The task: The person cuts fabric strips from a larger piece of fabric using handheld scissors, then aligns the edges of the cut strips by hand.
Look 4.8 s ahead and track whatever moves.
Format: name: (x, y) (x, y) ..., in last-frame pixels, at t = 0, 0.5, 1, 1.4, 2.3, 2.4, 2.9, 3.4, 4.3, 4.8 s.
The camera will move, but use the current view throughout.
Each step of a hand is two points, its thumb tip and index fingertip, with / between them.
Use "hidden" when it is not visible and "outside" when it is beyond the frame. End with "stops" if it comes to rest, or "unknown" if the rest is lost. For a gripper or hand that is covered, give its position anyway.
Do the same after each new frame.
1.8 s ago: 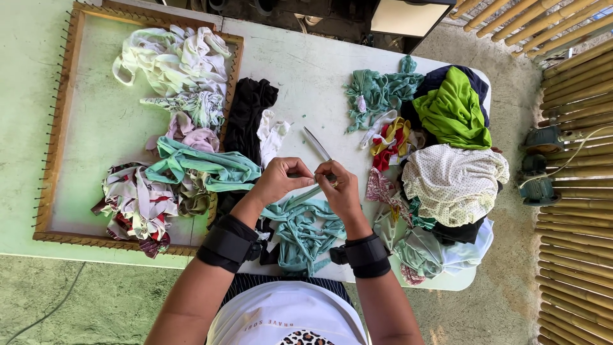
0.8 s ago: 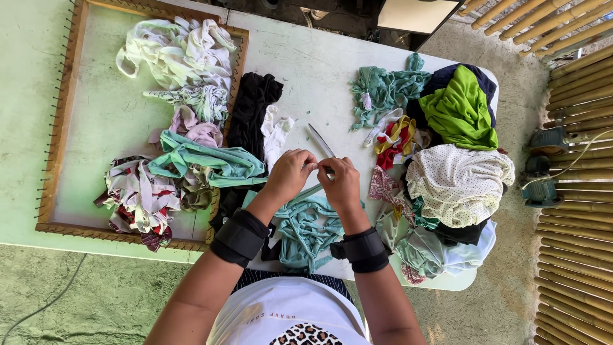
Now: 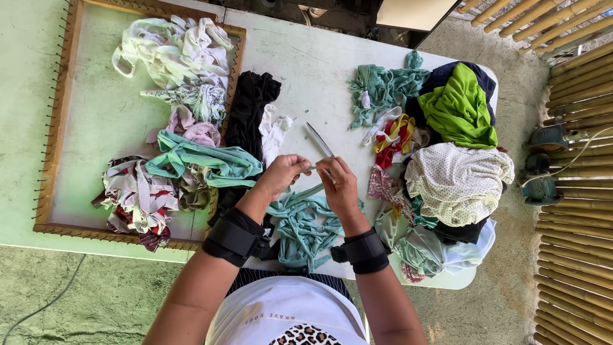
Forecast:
gold-handled scissors: (330, 154) (330, 154) (330, 154) (330, 154) (330, 154) (330, 154) (332, 154) (335, 157) (318, 166) (326, 165)
teal fabric strip: (308, 192) (310, 192) (306, 192) (303, 193) (306, 193) (306, 194) (298, 166) (301, 165) (297, 182) (300, 178)
left hand: (309, 164)/(311, 168) (311, 165)/(308, 167) (311, 180)/(298, 179) (303, 179)/(296, 184) (308, 188)/(304, 190) (307, 190)/(301, 192) (285, 156)/(286, 150) (286, 145)/(286, 143) (304, 146)/(293, 138) (305, 145)/(303, 139)
right hand: (321, 170)/(320, 166) (322, 178)/(318, 175) (310, 179)/(308, 186) (313, 180)/(313, 185) (312, 190)/(318, 194) (314, 191)/(319, 196) (346, 179)/(345, 174) (341, 182)/(342, 161) (319, 201)/(323, 171) (323, 199)/(330, 172)

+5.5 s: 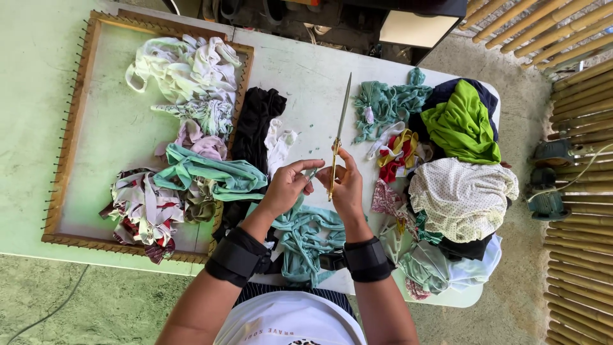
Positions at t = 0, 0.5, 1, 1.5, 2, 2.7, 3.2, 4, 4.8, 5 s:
gold-handled scissors: (337, 142) (324, 175) (318, 178) (320, 182) (327, 173) (324, 178) stops
teal fabric strip: (299, 199) (292, 196) (294, 199) (292, 190) (289, 185) (260, 158) (283, 182) (258, 167) (245, 183) (251, 179)
left hand: (309, 177)/(322, 165) (303, 159)/(302, 153) (309, 159)/(309, 155) (284, 158)/(280, 153) (279, 163)/(275, 142) (184, 121)/(177, 112) (241, 162)/(233, 144) (175, 152)/(178, 151) (314, 184)/(316, 186) (316, 188)/(319, 195)
right hand: (319, 174)/(335, 149) (319, 207)/(327, 179) (314, 211)/(320, 185) (319, 210)/(327, 185) (335, 200)/(331, 177) (319, 203)/(320, 200) (340, 200)/(339, 195) (339, 188)/(337, 193) (330, 190)/(331, 168) (330, 191)/(321, 176)

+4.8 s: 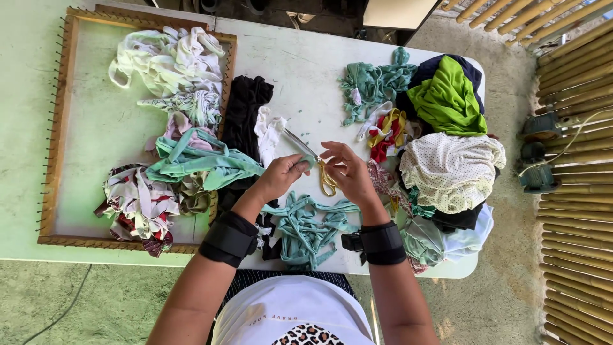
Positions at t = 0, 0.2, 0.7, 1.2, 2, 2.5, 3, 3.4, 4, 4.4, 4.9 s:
teal fabric strip: (239, 165) (244, 162) (239, 162) (217, 160) stops
teal fabric strip: hidden hidden hidden (338, 207) (305, 188) (315, 192) (320, 195) (309, 195) (296, 190) (296, 189) (310, 187)
left hand: (308, 164)/(310, 167) (310, 169)/(314, 177) (326, 170)/(329, 168) (300, 163)/(299, 175) (317, 169)/(317, 161) (298, 173)/(298, 172) (309, 182)/(306, 173) (316, 168)/(306, 161) (311, 160)/(304, 168) (298, 160)/(294, 168) (299, 166)/(304, 149)
right hand: (324, 168)/(323, 146) (324, 169)/(314, 154) (331, 171)/(327, 165) (359, 209)/(362, 199) (328, 168)/(331, 145) (360, 168)/(360, 168) (345, 175)/(347, 176) (320, 176)/(322, 173) (310, 176)/(309, 155) (305, 169)/(305, 166) (323, 158)/(321, 159)

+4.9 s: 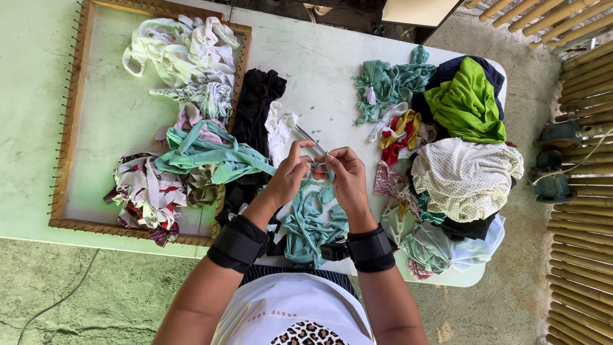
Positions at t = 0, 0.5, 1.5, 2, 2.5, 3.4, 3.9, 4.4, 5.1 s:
left hand: (306, 164)/(312, 146) (306, 160)/(311, 153) (320, 165)/(320, 164) (318, 162)/(316, 160) (322, 162)/(318, 159) (312, 152)/(315, 152) (324, 164)/(325, 156) (319, 164)/(321, 162) (314, 161)/(312, 161)
right hand: (330, 156)/(329, 157) (327, 159)/(326, 160) (323, 165)/(324, 164) (330, 162)/(331, 162) (326, 159)/(325, 159) (318, 172)/(319, 166) (328, 164)/(328, 162) (326, 166)/(325, 160) (323, 161)/(322, 158)

